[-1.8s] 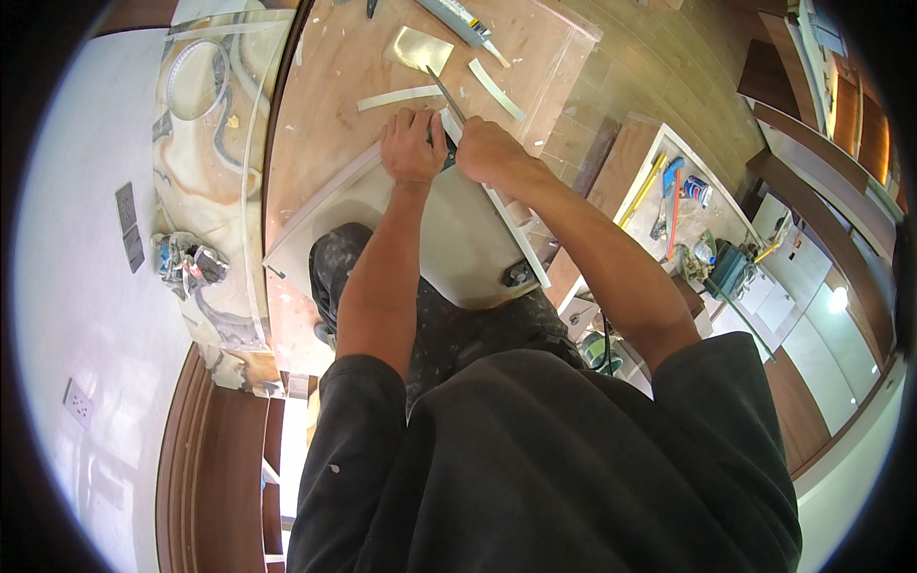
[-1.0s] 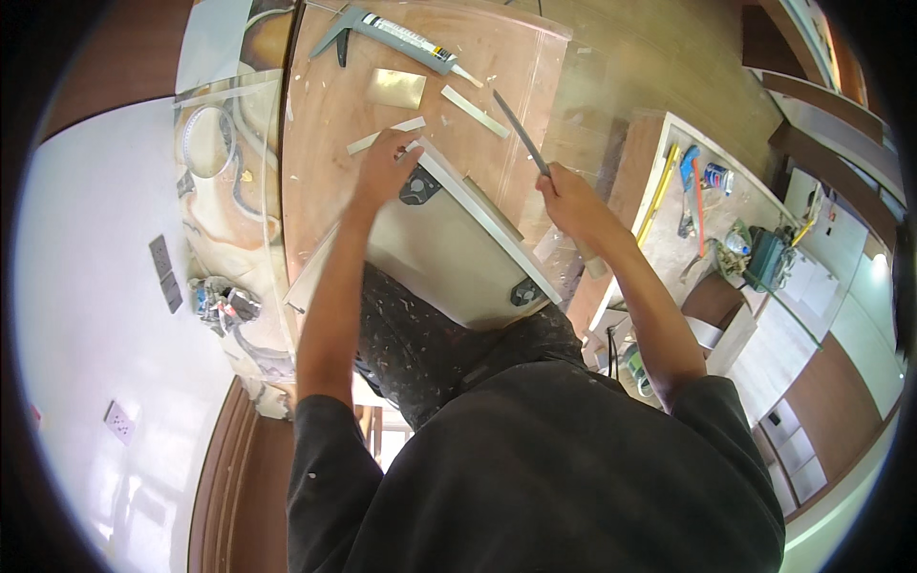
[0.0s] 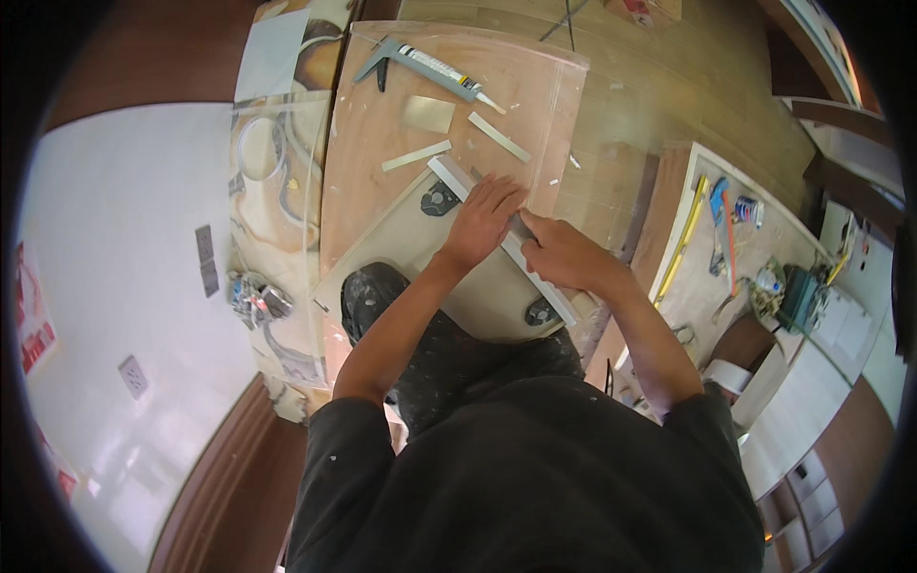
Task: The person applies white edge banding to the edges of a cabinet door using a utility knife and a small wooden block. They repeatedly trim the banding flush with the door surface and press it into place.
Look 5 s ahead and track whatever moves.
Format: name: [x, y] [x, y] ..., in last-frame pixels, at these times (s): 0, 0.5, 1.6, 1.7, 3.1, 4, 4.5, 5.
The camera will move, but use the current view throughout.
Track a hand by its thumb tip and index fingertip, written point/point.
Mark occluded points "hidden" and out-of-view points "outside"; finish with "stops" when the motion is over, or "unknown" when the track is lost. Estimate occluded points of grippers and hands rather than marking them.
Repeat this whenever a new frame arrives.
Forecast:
metal file with wooden handle: [530, 236] [475, 165] [392, 152] [385, 157] [501, 133] [674, 359] [657, 375] [599, 358]
left hand: [508, 214]/[521, 192] [493, 189]/[473, 165] [448, 167]/[433, 167] [451, 168]/[435, 168] [442, 162]/[427, 155] [467, 210]/[456, 179] [558, 292]/[556, 257] [584, 305]/[592, 308]
right hand: [532, 242]/[530, 223] [445, 128]/[460, 147] [341, 134]/[360, 143] [342, 139]/[359, 144] [481, 102]/[505, 123] [684, 381]/[691, 373] [674, 410]/[673, 394] [606, 404]/[620, 383]

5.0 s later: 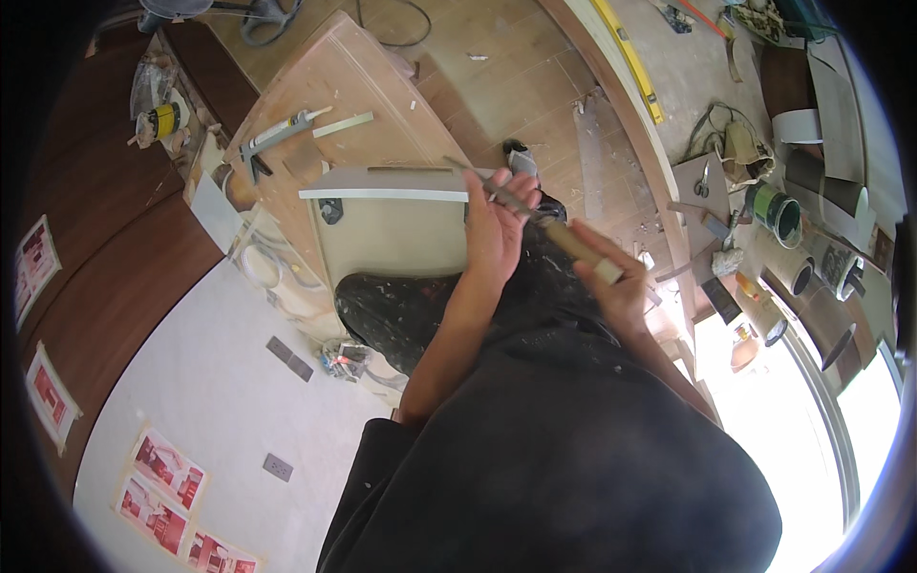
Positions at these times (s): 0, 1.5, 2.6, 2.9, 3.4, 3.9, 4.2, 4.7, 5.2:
metal file with wooden handle: [539, 218] [490, 210] [538, 213] [486, 209] [479, 211] [503, 215] [516, 211] stops
left hand: [481, 180]/[506, 174] [334, 190]/[316, 204] stops
right hand: [578, 265]/[579, 229] [501, 232]/[497, 207] [544, 223]/[550, 205] [496, 226]/[492, 201] [486, 225]/[480, 200] [511, 229]/[505, 206] [522, 227]/[518, 204] [527, 231]/[525, 208] [525, 229]/[523, 212]

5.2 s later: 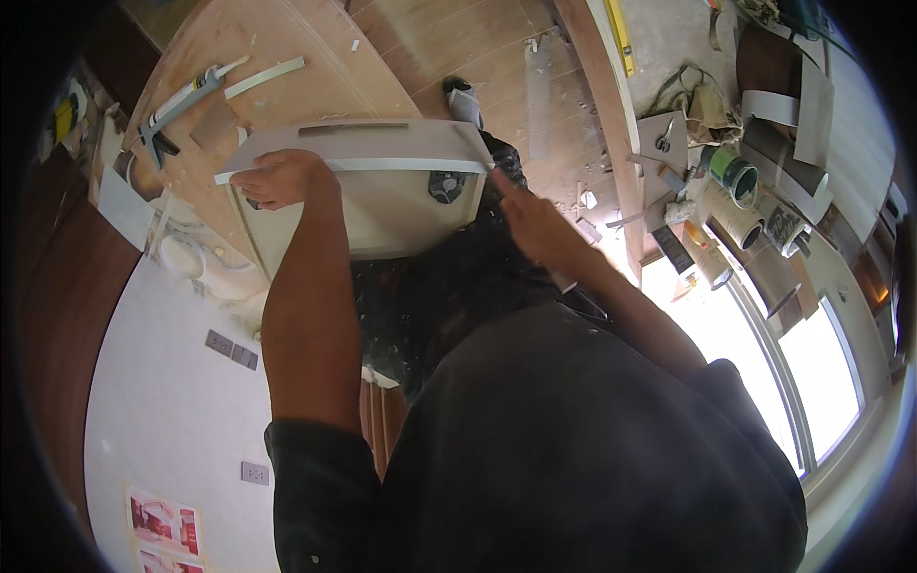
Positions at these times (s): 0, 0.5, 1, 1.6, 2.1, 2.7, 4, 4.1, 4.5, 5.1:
metal file with wooden handle: [500, 182] [473, 181] [462, 180] [483, 179] [507, 179] [513, 183] [423, 196] [482, 184] [517, 181] [416, 189]
left hand: [256, 161]/[233, 182] [257, 162]/[234, 182] [258, 160]/[234, 182] [258, 160]/[234, 183] [255, 158]/[234, 178] [255, 160]/[235, 180] [217, 187]/[232, 185] stops
right hand: [508, 204]/[498, 180] [479, 204]/[465, 177] [468, 198]/[458, 166] [488, 200]/[484, 175] [513, 198]/[507, 172] [506, 206]/[502, 176] [445, 206]/[425, 170] [486, 197]/[474, 165] [525, 195]/[517, 172] [430, 201]/[414, 167]

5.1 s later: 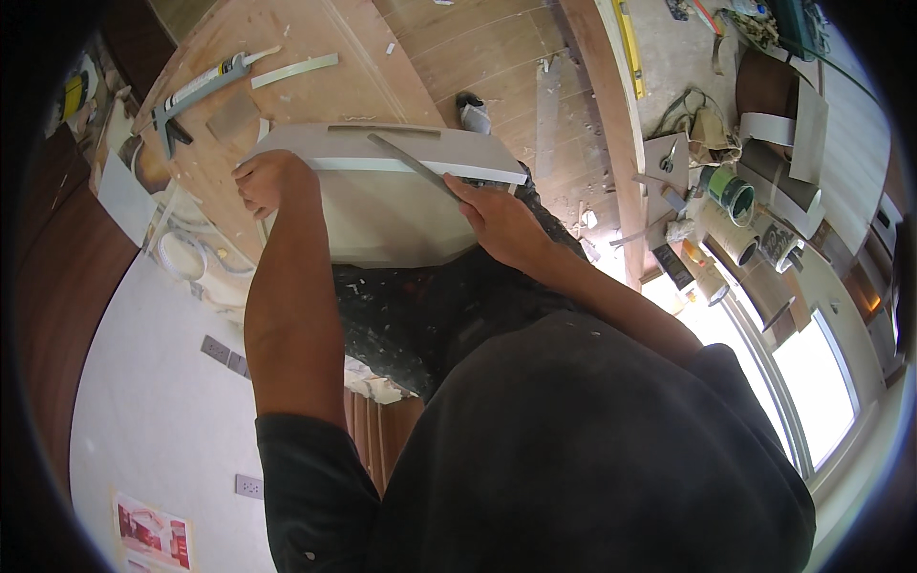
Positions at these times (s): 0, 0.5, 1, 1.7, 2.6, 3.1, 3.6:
metal file with wooden handle: [451, 192] [460, 186] [473, 202] [499, 183] [526, 186] [535, 187] [515, 175]
right hand: [465, 205]/[450, 170] [464, 197]/[455, 172] [485, 220]/[475, 193] [506, 195]/[503, 172] [527, 203]/[523, 179] [542, 201]/[537, 179] [512, 187]/[510, 160]

